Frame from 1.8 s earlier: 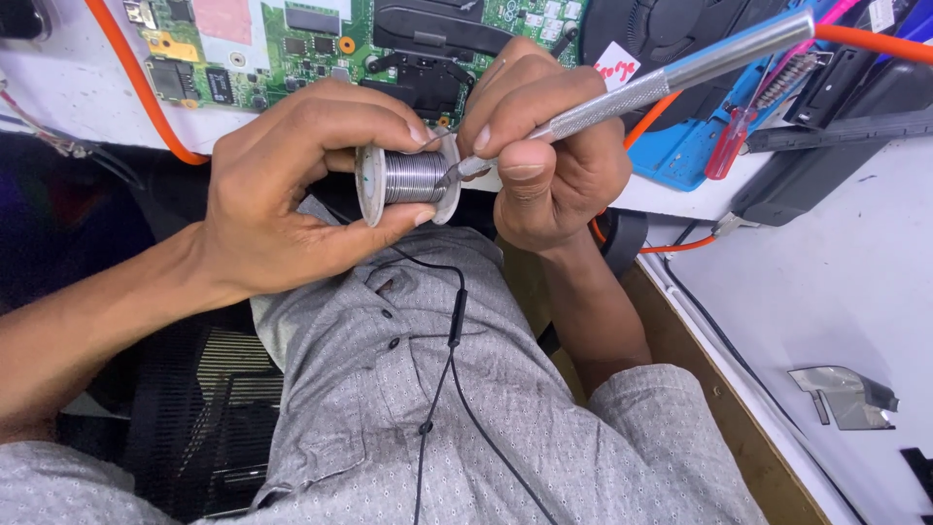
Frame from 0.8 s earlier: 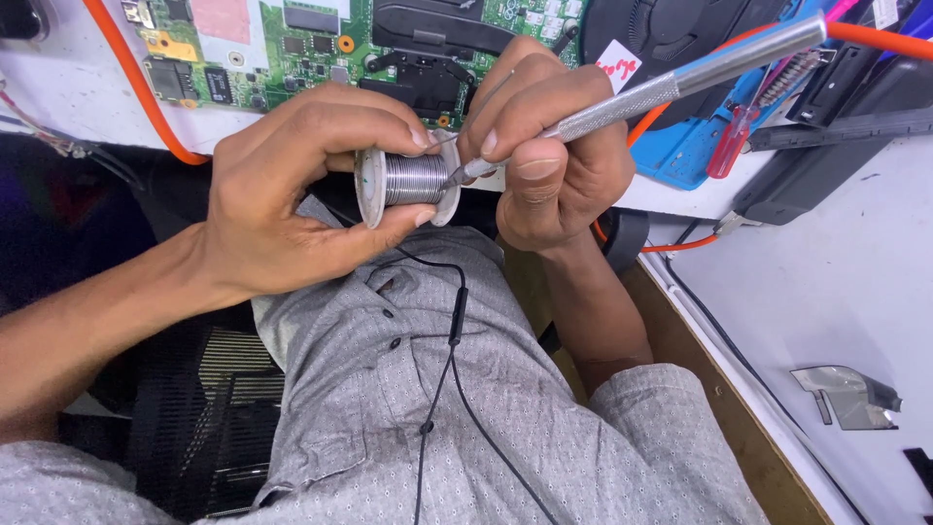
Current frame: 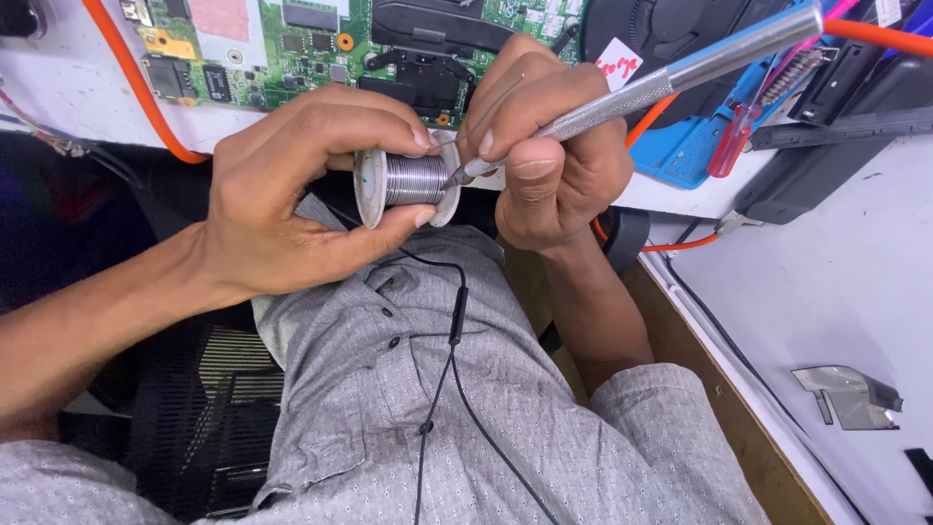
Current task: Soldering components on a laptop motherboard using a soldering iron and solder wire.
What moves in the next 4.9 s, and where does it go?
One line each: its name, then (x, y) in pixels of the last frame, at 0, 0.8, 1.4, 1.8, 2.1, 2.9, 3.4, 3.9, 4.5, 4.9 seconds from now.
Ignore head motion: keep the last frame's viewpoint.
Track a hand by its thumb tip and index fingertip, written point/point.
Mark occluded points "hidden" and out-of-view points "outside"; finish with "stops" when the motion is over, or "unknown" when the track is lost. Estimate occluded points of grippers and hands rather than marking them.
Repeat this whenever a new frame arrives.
spool of solder wire: (410, 179) (407, 180) (407, 180) (404, 183) (405, 184) (417, 200) (423, 206) (427, 202) (435, 207) (435, 210)
silver craft knife: (624, 99) (622, 98) (636, 94) (590, 126) (584, 129) (570, 100) (563, 100) (576, 100) (572, 126) (564, 135)
left hand: (433, 205)/(413, 141) (432, 207)/(415, 141) (433, 207)/(414, 139) (432, 211)/(413, 140) (432, 212)/(411, 139) (436, 230)/(437, 163) (436, 241)/(413, 171) (444, 233)/(432, 168) (445, 225)/(442, 168) (446, 226)/(439, 170)
right hand: (540, 151)/(489, 144) (533, 149)/(488, 145) (555, 142)/(497, 137) (512, 160)/(473, 142) (490, 161)/(463, 141) (524, 144)/(487, 112) (526, 122)/(499, 151) (529, 115)/(514, 149) (525, 134)/(503, 168) (519, 146)/(485, 175)

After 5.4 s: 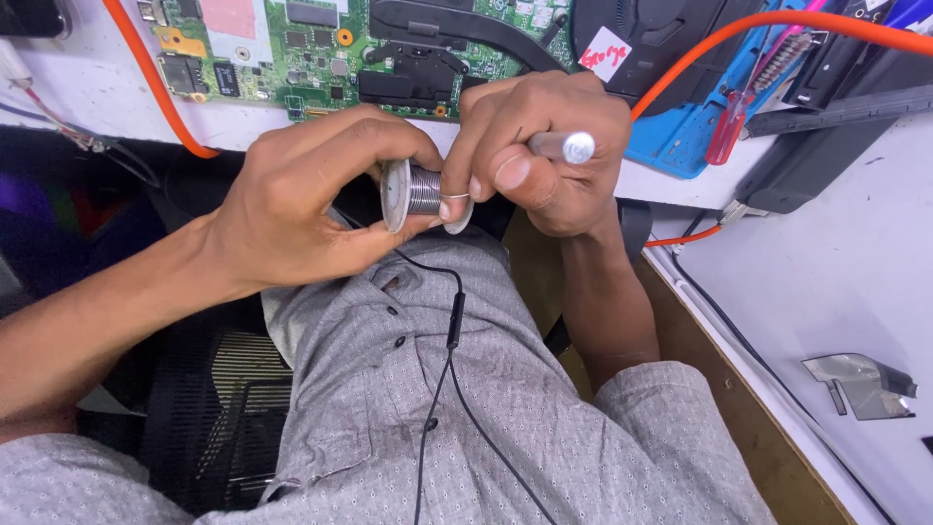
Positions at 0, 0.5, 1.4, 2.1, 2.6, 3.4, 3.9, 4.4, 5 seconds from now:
spool of solder wire: (426, 193) (424, 194) (404, 218) (422, 208) (418, 206) (416, 204) (406, 214) (371, 245) (345, 224)
silver craft knife: (542, 144) (530, 158) (517, 179) (626, 93) (682, 48) (633, 73) (565, 88) (515, 101) (494, 105)
left hand: (445, 212)/(430, 160) (440, 210)/(431, 161) (435, 235)/(403, 192) (437, 227)/(408, 192) (438, 237)/(405, 177) (436, 234)/(405, 177) (415, 235)/(406, 188) (393, 202)/(394, 210) (368, 165)/(359, 147)
right hand: (497, 151)/(481, 181) (487, 200)/(460, 190) (432, 186)/(432, 172) (530, 125)/(537, 102) (685, 34)/(588, 71) (589, 99)/(599, 47) (443, 147)/(495, 70) (406, 168)/(441, 117) (402, 176)/(429, 133)

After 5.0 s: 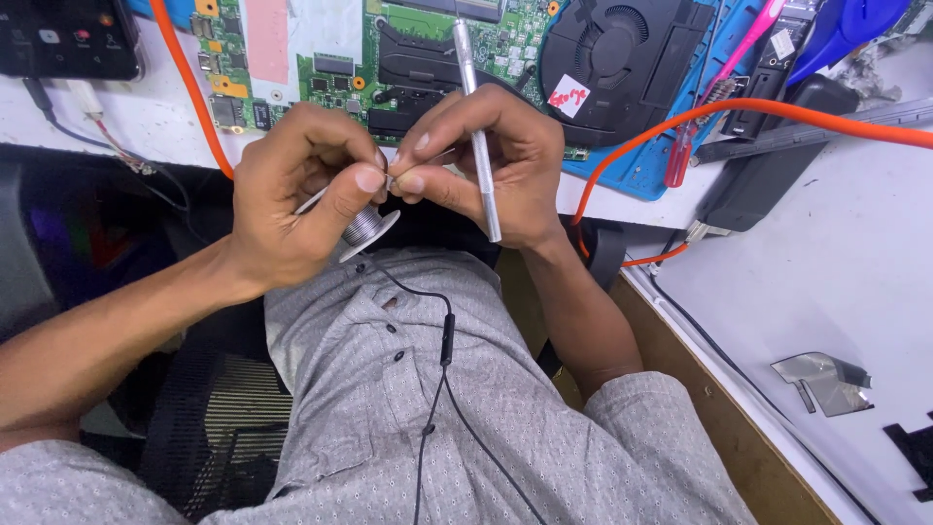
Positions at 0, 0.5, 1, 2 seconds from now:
spool of solder wire: (357, 223) (360, 230) (358, 231) (356, 167)
silver craft knife: (477, 124) (476, 121) (498, 98) (435, 139)
left hand: (377, 173)/(370, 162) (386, 186)/(365, 190) (378, 188)/(352, 192) (341, 220)/(369, 173)
right hand: (405, 180)/(427, 145) (392, 176)/(427, 150) (424, 147)/(466, 131) (368, 214)/(364, 112)

